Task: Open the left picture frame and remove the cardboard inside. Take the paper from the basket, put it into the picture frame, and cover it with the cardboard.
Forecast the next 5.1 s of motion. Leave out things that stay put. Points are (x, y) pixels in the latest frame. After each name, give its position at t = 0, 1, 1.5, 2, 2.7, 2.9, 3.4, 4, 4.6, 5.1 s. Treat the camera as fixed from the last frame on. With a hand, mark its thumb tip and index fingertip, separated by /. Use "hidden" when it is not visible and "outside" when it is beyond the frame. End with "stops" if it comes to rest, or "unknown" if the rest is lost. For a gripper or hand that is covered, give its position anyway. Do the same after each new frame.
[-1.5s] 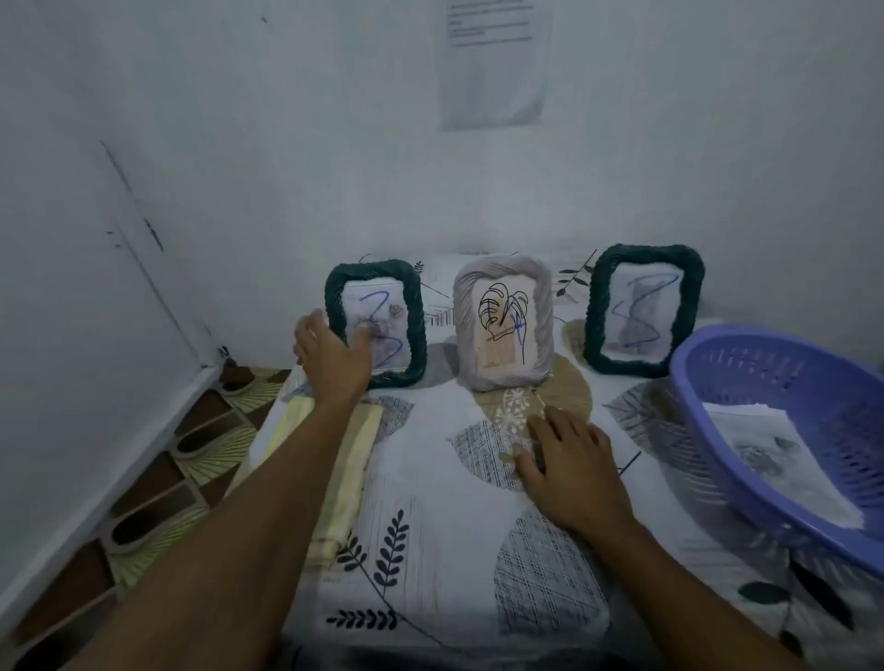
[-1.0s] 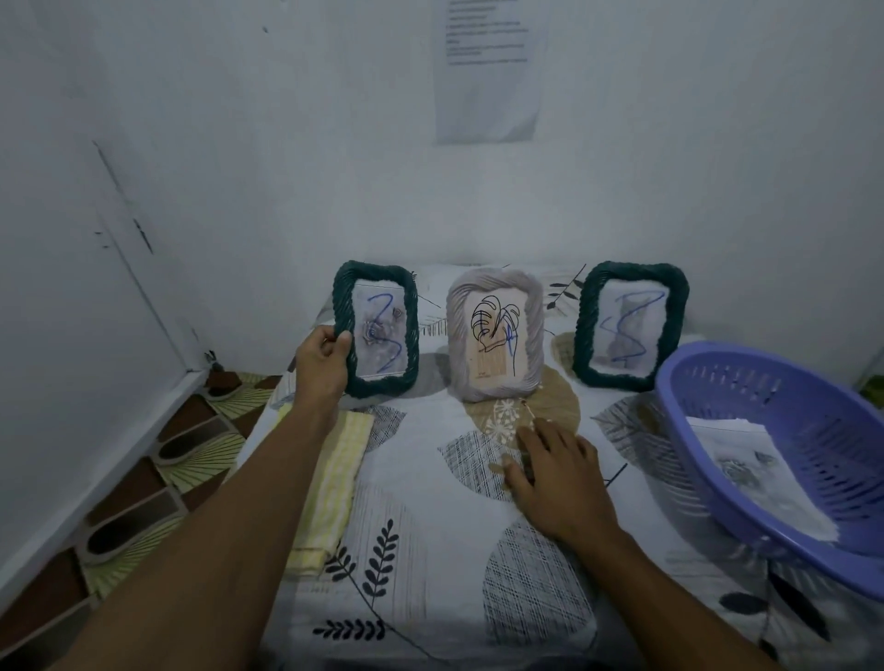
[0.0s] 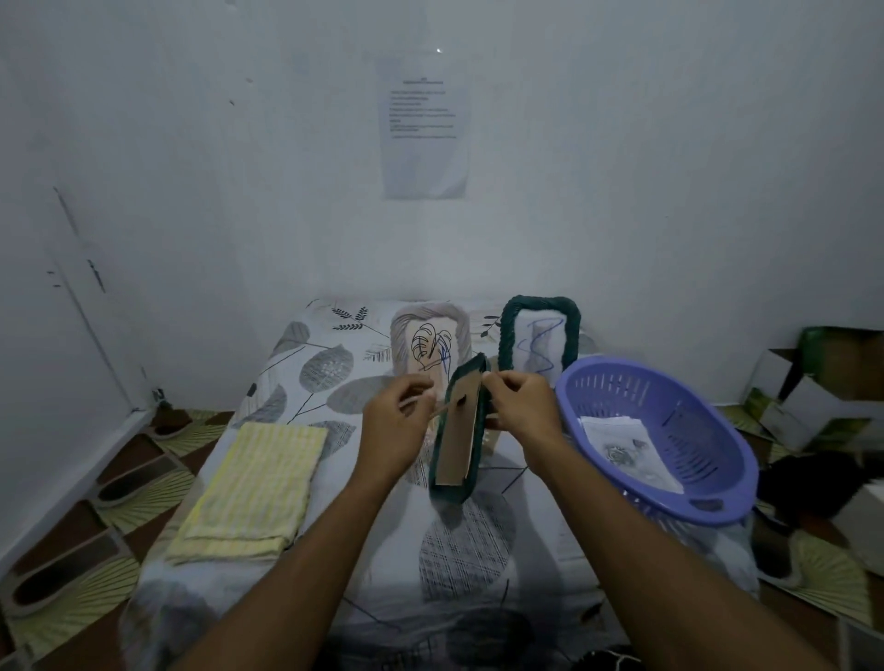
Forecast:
green woven picture frame: (460, 427) (443, 471) (448, 470) stops
brown cardboard backing: (457, 430) (444, 475) (448, 473) (449, 469) (448, 470) (449, 469) (451, 469) (455, 463) (376, 457) (366, 472)
left hand: (428, 389)/(432, 380) (409, 404)/(413, 408) (399, 408)/(415, 399) (416, 438)/(399, 409) (416, 493)/(414, 461) (410, 493)/(412, 461) (440, 469)/(417, 456) (475, 468)/(433, 459) (395, 459)/(364, 444) (389, 466)/(374, 456)
right hand: (488, 375)/(477, 388) (474, 410)/(475, 406) (490, 408)/(475, 400) (484, 431)/(486, 411) (482, 500)/(482, 468) (489, 499)/(482, 468) (497, 474)/(491, 460) (504, 459)/(490, 452) (491, 459)/(481, 455) (494, 460)/(483, 449)

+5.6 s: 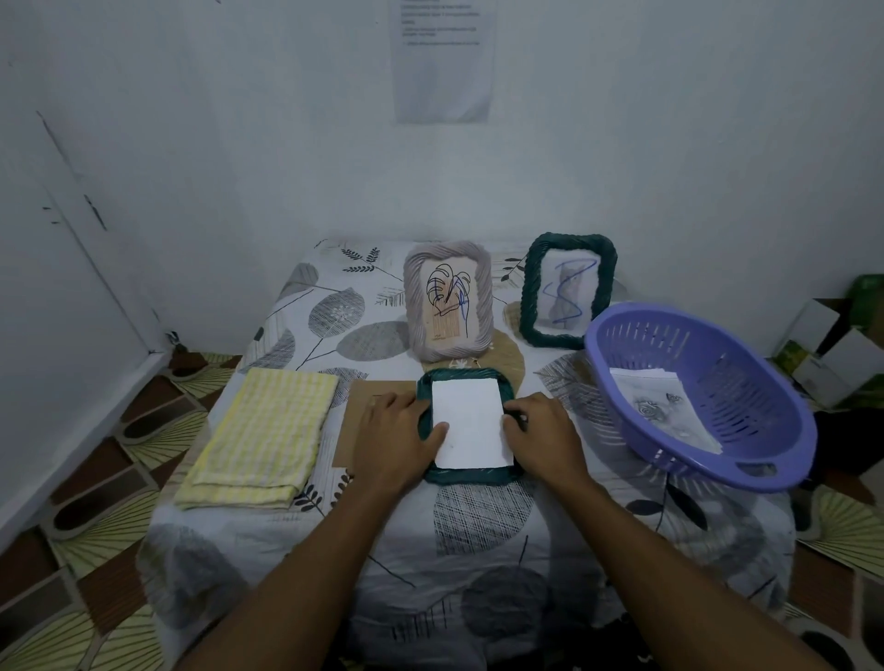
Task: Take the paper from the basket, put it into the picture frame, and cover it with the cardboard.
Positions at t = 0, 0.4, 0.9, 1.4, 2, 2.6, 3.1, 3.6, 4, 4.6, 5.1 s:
white paper with faded print: (468, 423) (473, 431) (472, 425) (550, 406) (606, 425) (604, 440) stops
white paper with gray flower print: (662, 408) (662, 408) (662, 408) (662, 408) (662, 408) (662, 408) (662, 408) (660, 410) (659, 410) (652, 344) (493, 394)
left hand: (445, 422)/(427, 411) (459, 426)/(436, 426) (452, 410)/(446, 412) (526, 391)/(526, 391) (571, 409)/(582, 417) (560, 385)/(560, 388) (481, 401)/(472, 392) (604, 358)/(593, 339) (606, 360)/(590, 338) (585, 330)/(574, 317) (461, 363)/(451, 339)
right hand: (510, 416)/(502, 409) (523, 418)/(511, 414) (520, 412)/(511, 407) (613, 383)/(614, 376) (618, 384)/(620, 367) (609, 384)/(615, 368) (617, 359)/(612, 354) (618, 382)/(634, 384) (622, 383)/(644, 386) (640, 298)/(642, 298) (520, 363)/(529, 356)

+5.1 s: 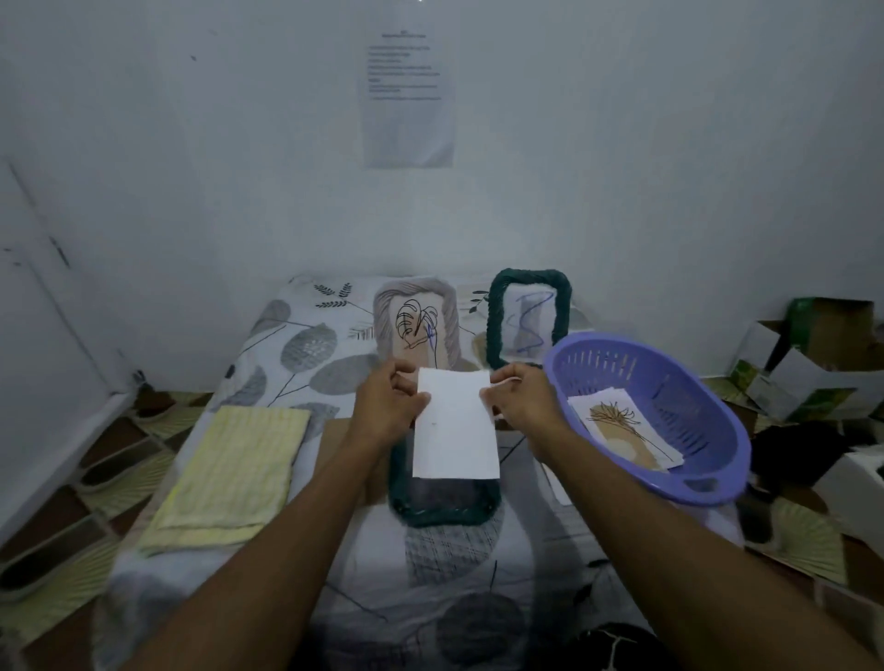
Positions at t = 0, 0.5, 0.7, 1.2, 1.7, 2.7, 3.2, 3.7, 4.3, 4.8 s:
brown cardboard backing: (341, 454) (341, 454) (341, 454) (341, 454) (341, 454) (353, 460) (342, 459) (345, 447) (427, 427) (442, 443)
white paper with gray flower print: (456, 423) (440, 456) (440, 455) (434, 451) (434, 449) (426, 452) (426, 452) (426, 452) (426, 452) hidden
left hand: (427, 394)/(417, 372) (421, 437)/(410, 413) (422, 443)/(413, 426) (421, 440)/(409, 424) (422, 442)/(409, 422) (353, 442)/(344, 452) (353, 447)/(331, 448) (354, 434)/(348, 408) (427, 403)/(413, 372) (423, 423)/(409, 396)
right hand: (484, 392)/(491, 385) (466, 433)/(475, 427) (470, 438)/(471, 430) (465, 438)/(467, 421) (464, 439)/(468, 420) (465, 438)/(468, 418) (462, 438)/(467, 421) (465, 435)/(470, 416) (450, 400)/(441, 404) (470, 422)/(469, 410)

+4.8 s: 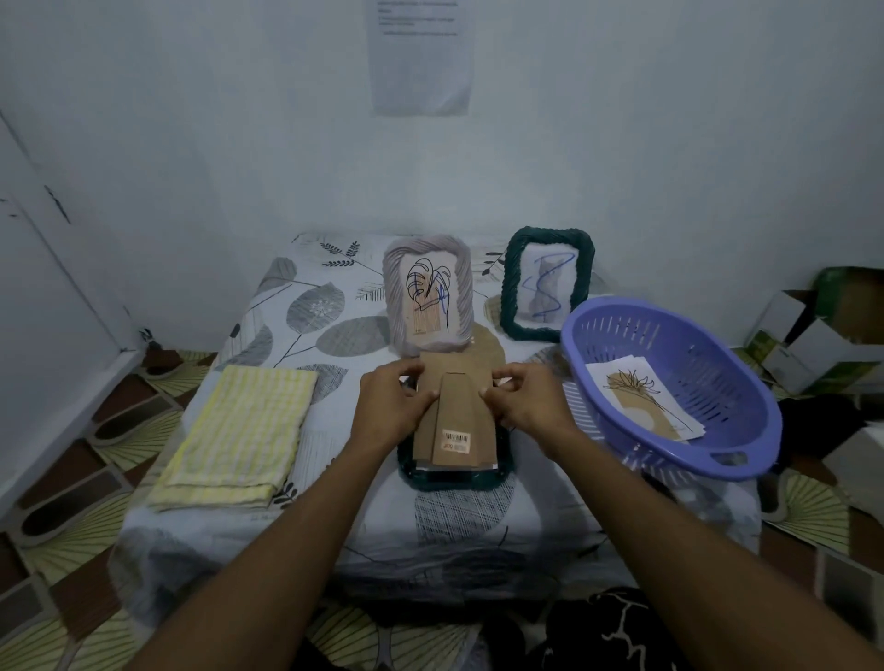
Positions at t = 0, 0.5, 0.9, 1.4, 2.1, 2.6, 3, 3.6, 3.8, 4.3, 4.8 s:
brown cardboard backing: (454, 410) (454, 422) (454, 431) stops
left hand: (436, 388)/(421, 360) (437, 401)/(418, 375) (434, 410)/(418, 388) (423, 403)/(419, 399) (420, 407)/(421, 397) (419, 405)/(418, 381) (420, 408)/(419, 386) (430, 478)/(403, 461) (430, 482)/(408, 479) (431, 481)/(418, 476) (426, 470)/(419, 466)
right hand: (484, 389)/(484, 376) (475, 397)/(478, 382) (477, 409)/(484, 404) (472, 410)/(482, 402) (472, 406)/(487, 376) (472, 407)/(484, 377) (482, 406)/(488, 376) (496, 484)/(506, 474) (496, 483)/(502, 472) (495, 483)/(494, 468) (495, 476)/(493, 470)

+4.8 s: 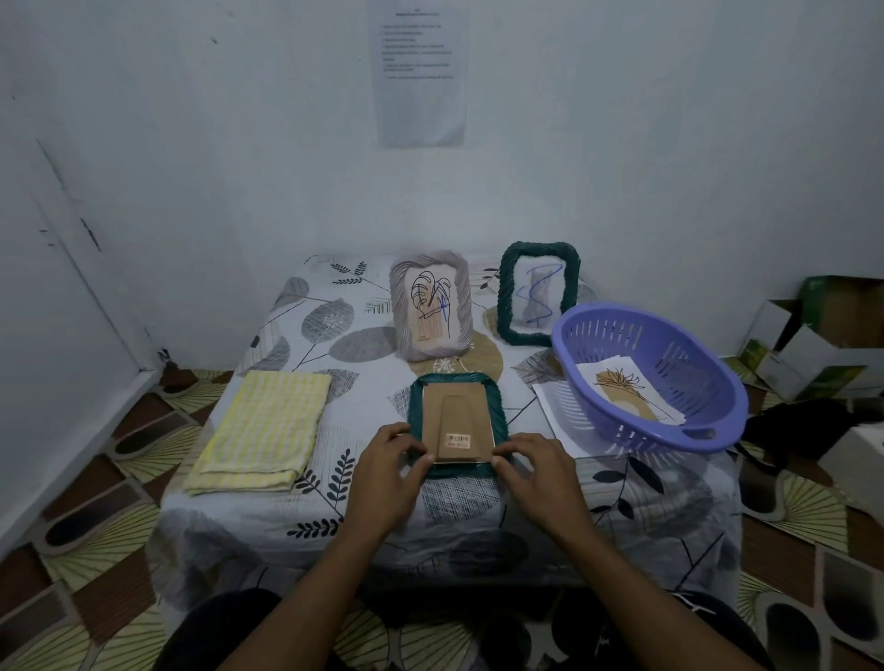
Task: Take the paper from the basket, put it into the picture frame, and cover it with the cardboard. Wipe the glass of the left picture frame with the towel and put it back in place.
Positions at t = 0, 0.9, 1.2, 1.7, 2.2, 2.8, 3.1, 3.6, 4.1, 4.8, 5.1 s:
green woven picture frame: (457, 423) (437, 379) (452, 392) (438, 399) (436, 400) (440, 404) (424, 405) (419, 398) (450, 393) (451, 391) (456, 388)
brown cardboard backing: (457, 421) (422, 395) hidden hidden hidden hidden hidden hidden hidden hidden hidden
white paper with gray flower print: hidden hidden (452, 389) (438, 396) (436, 397) (438, 401) (423, 402) (421, 396) (457, 403) (454, 373) (456, 366)
yellow checked towel: (261, 430) (261, 430) (261, 430) (259, 431) (272, 432) (284, 440) (287, 442) (316, 422) (381, 418) (370, 431) (373, 434)
left hand: (431, 454)/(425, 452) (437, 361)/(444, 354) (414, 386)/(429, 369) (315, 387)/(293, 380) (279, 396)/(266, 393) (309, 399)/(292, 390) (290, 392)/(281, 398) (402, 338)/(398, 352) (427, 392)/(450, 360) (464, 413)/(460, 361) (466, 421)/(469, 371)
right hand: (493, 458)/(492, 454) (491, 336)/(478, 343) (495, 369)/(500, 350) (479, 367)/(477, 347) (475, 364)/(470, 344) (478, 365)/(474, 347) (460, 366)/(452, 353) (450, 358)/(443, 347) (480, 352)/(464, 343) (487, 355)/(471, 342) (493, 352)/(479, 342)

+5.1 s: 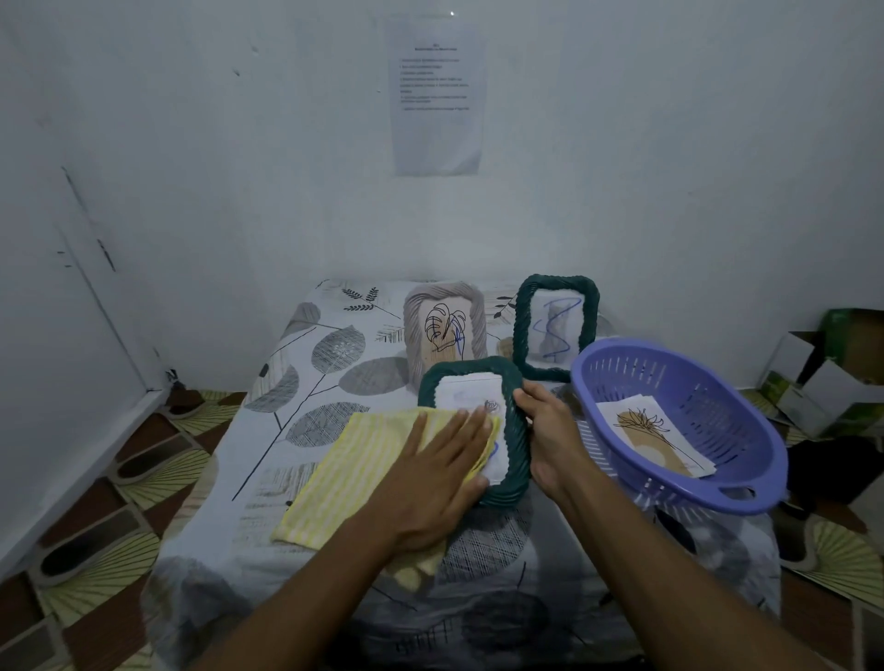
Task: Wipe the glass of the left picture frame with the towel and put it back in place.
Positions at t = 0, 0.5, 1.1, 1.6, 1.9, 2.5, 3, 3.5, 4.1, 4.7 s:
green woven picture frame: (472, 432) (485, 412) (487, 406) (490, 402) (476, 423) (511, 409) (446, 408) (378, 368) (343, 344) (341, 343)
white paper with gray flower print: (472, 408) (483, 405) (488, 400) (492, 396) (487, 415) (511, 407) (446, 406) (378, 366) (343, 345) (341, 344)
yellow checked towel: (387, 487) (388, 499) (396, 501) (394, 491) (396, 472) (377, 499) (307, 511) (349, 519) stops
left hand: (484, 473)/(487, 417) (476, 476)/(482, 421) (489, 487)/(497, 433) (492, 472)/(482, 405) (478, 412)/(463, 360) (449, 486)/(438, 438) (374, 493)/(371, 445) (316, 322)/(354, 334) (304, 316)/(327, 321) (322, 335)/(312, 327)
right hand: (512, 394)/(496, 383) (530, 380)/(515, 366) (535, 376)/(521, 362) (536, 372)/(523, 358) (517, 387)/(500, 373) (561, 380)/(550, 367) (495, 374)/(481, 358) (422, 341)/(408, 327) (378, 325)/(368, 325) (397, 364)/(396, 359)

